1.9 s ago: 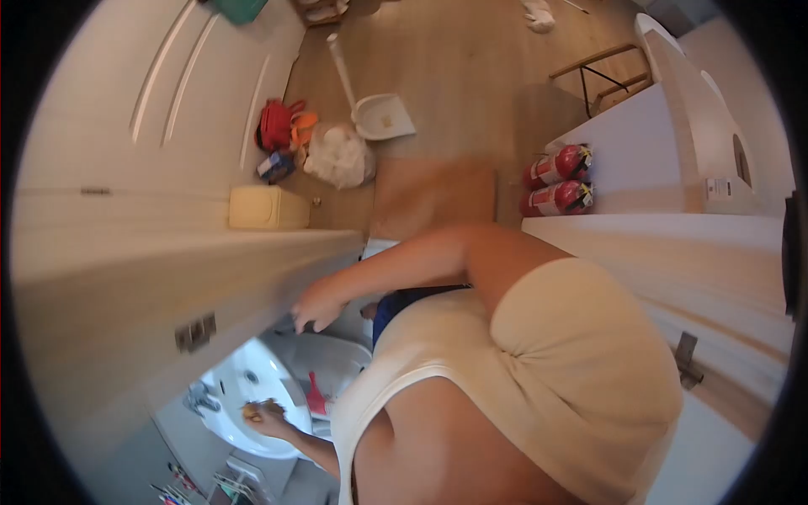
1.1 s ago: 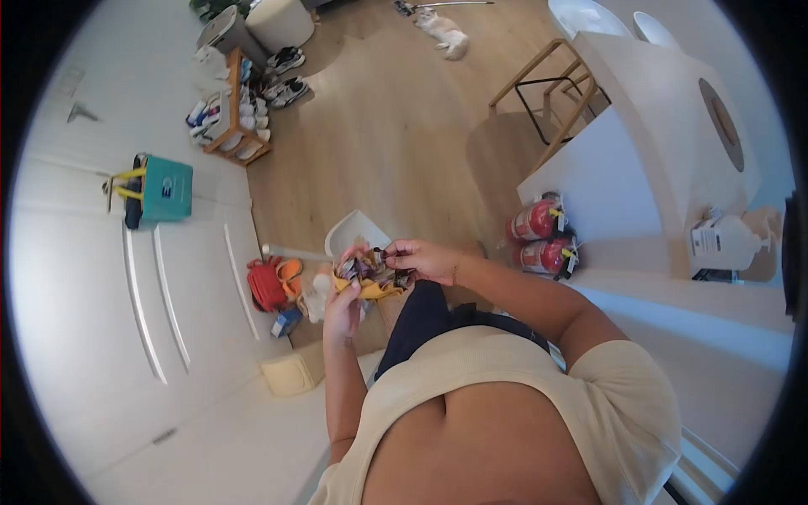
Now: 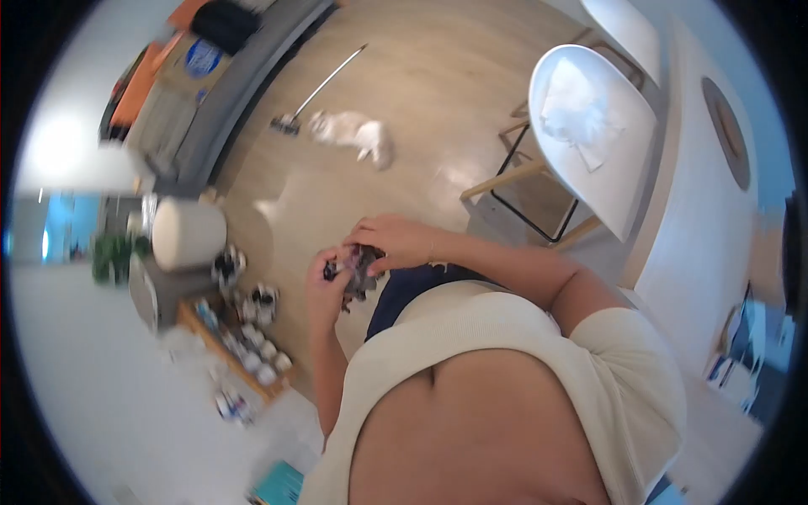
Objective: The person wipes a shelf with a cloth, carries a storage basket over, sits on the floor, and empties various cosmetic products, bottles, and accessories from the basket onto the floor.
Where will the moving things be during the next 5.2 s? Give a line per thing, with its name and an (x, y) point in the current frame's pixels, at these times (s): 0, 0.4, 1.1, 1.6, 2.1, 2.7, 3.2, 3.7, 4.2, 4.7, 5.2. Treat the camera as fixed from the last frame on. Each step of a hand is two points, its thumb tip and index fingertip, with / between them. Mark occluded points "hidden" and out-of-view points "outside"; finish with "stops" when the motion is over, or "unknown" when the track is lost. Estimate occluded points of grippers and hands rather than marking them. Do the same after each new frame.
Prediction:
multicolored cloth with yellow back: (357, 270) (408, 24) outside outside outside (700, 23) hidden (767, 178) (782, 257) (779, 298) (783, 297)
left hand: (347, 266)/(338, 252) (363, 51)/(358, 30) (366, 19)/(362, 25) outside outside (686, 24)/(685, 27) (691, 54)/(687, 52) (769, 169)/(767, 171) (751, 169)/(749, 165) (778, 274)/(776, 274) (766, 234)/(763, 230)
right hand: (370, 270)/(343, 244) (416, 31)/(418, 31) outside outside outside (700, 21)/(700, 25) unknown

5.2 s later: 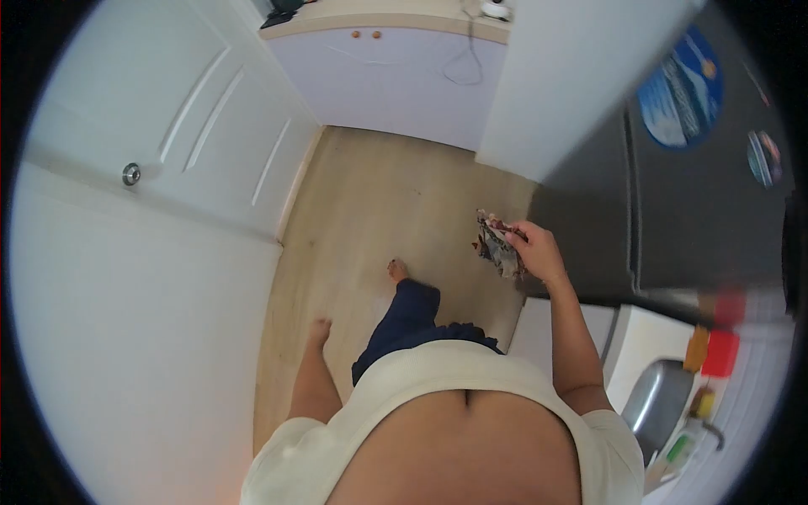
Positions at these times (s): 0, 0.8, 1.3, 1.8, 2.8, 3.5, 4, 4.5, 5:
multicolored cloth with yellow back: (497, 246) (351, 5) (327, 11) (416, 7) (462, 152) (633, 346) (675, 344) stops
left hand: (330, 319)/(326, 319) (278, 201)/(280, 211) (295, 128)/(298, 137) (298, 133)/(301, 135) (365, 103)/(364, 105) (466, 175)/(464, 174) (549, 212)/(544, 214) (551, 267)/(548, 264) (510, 408)/(508, 401)
right hand: (510, 234)/(512, 228) outside (322, 7)/(321, 2) (404, 2)/outside (470, 153)/(474, 150) (637, 317)/(646, 327) (684, 320)/(690, 329) (646, 447)/(653, 450) outside

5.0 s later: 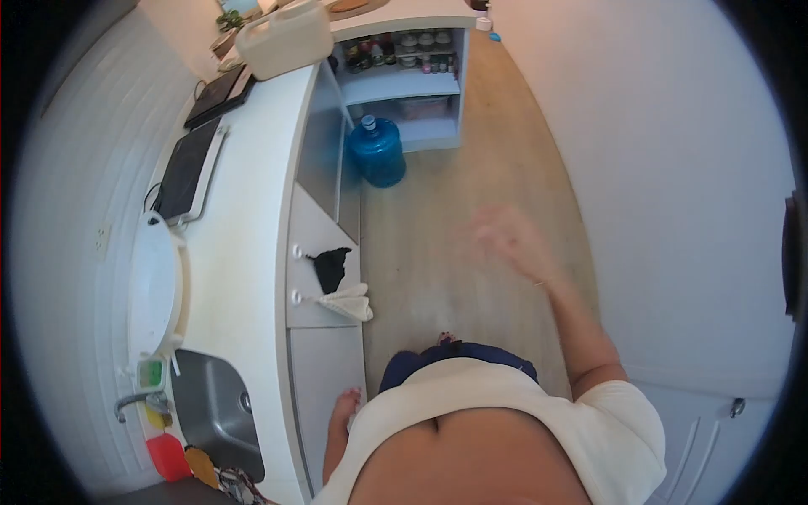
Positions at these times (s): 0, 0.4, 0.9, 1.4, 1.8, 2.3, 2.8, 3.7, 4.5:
left hand: (359, 390)/(362, 391) (386, 269)/(384, 275) (467, 107)/(463, 112) (480, 86)/(478, 93) (481, 56)/(477, 61) (470, 18)/(467, 23) (443, 24)/(442, 29) outside outside
right hand: (488, 231)/(480, 222) (637, 88)/(611, 67) outside outside outside outside outside outside outside

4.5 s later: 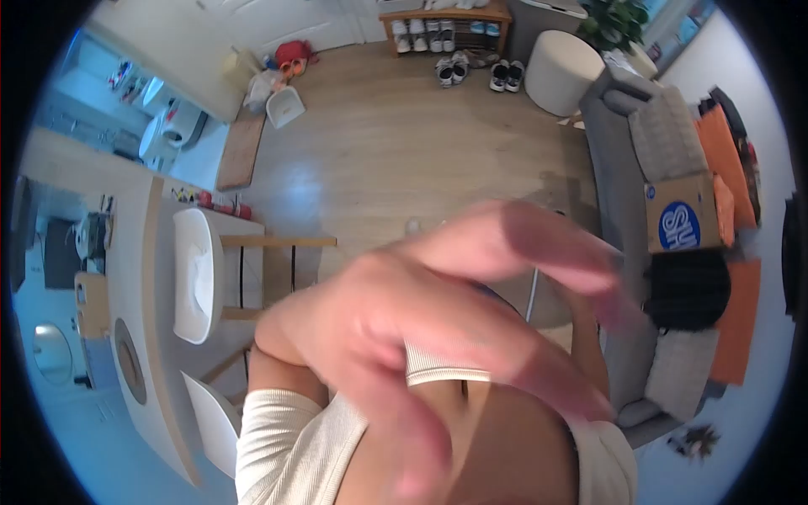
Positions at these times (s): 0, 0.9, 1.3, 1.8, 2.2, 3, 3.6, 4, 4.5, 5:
white storage basket: outside outside outside outside outside (384, 1) (356, 33) (362, 57) (362, 67) (362, 67)
left hand: (477, 422)/(523, 384) (299, 112)/(290, 110) (346, 90)/(346, 96) (349, 24)/(346, 30) (375, 2)/(373, 4) (362, 10)/(365, 9) (338, 40)/(337, 43) (344, 67)/(344, 66) (346, 76)/(345, 74) (328, 110)/(329, 113)
right hand: (545, 270)/(549, 270) (441, 118)/(447, 119) (418, 56)/(421, 59) (410, 18)/(414, 23) outside (407, 2)/(410, 1) (383, 35)/(385, 34) (385, 58)/(388, 57) (383, 68)/(386, 67) (406, 90)/(410, 95)

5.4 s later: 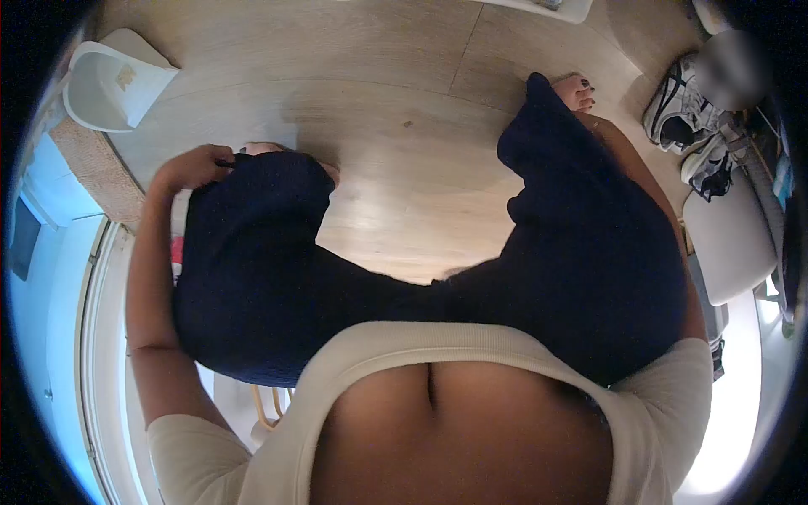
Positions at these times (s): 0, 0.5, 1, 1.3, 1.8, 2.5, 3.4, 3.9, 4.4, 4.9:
white bottle with lavender cap: outside outside outside outside outside outside outside outside outside (188, 2)
left hand: (227, 175)/(230, 171) (193, 144)/(197, 130) (233, 20)/(220, 5) (227, 379)/(209, 347) (400, 494)/outside unknown
right hand: (583, 166)/(584, 153) (601, 152)/(606, 130) unknown

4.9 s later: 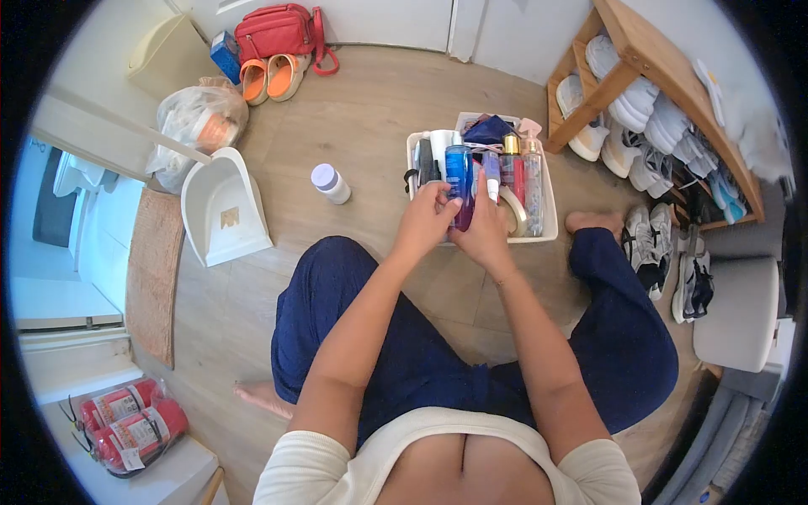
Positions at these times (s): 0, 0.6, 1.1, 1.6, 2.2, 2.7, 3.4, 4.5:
blue and pink mist bottle: (460, 183) (287, 192) (311, 201) stops
long white rectangular case: (441, 149) (449, 178) (451, 162) (372, 183) (366, 187) stops
round jar with dark blue lid: (490, 217) (490, 217) (490, 217) (490, 217) (490, 217) (490, 217) (490, 217) (523, 195)
left hand: (459, 205)/(446, 190) (315, 196)/(288, 178) (329, 205)/(303, 192) (332, 206)/(303, 190) (308, 315)/(318, 290) outside/(360, 493) (337, 464)/(338, 459) (438, 208)/(440, 218)
right hand: (450, 228)/(482, 172) (443, 183)/(460, 154) (440, 173)/(465, 129) (357, 179)/(381, 158) (592, 379)/(562, 391) (677, 485)/(673, 468) outside (528, 199)/(545, 177)

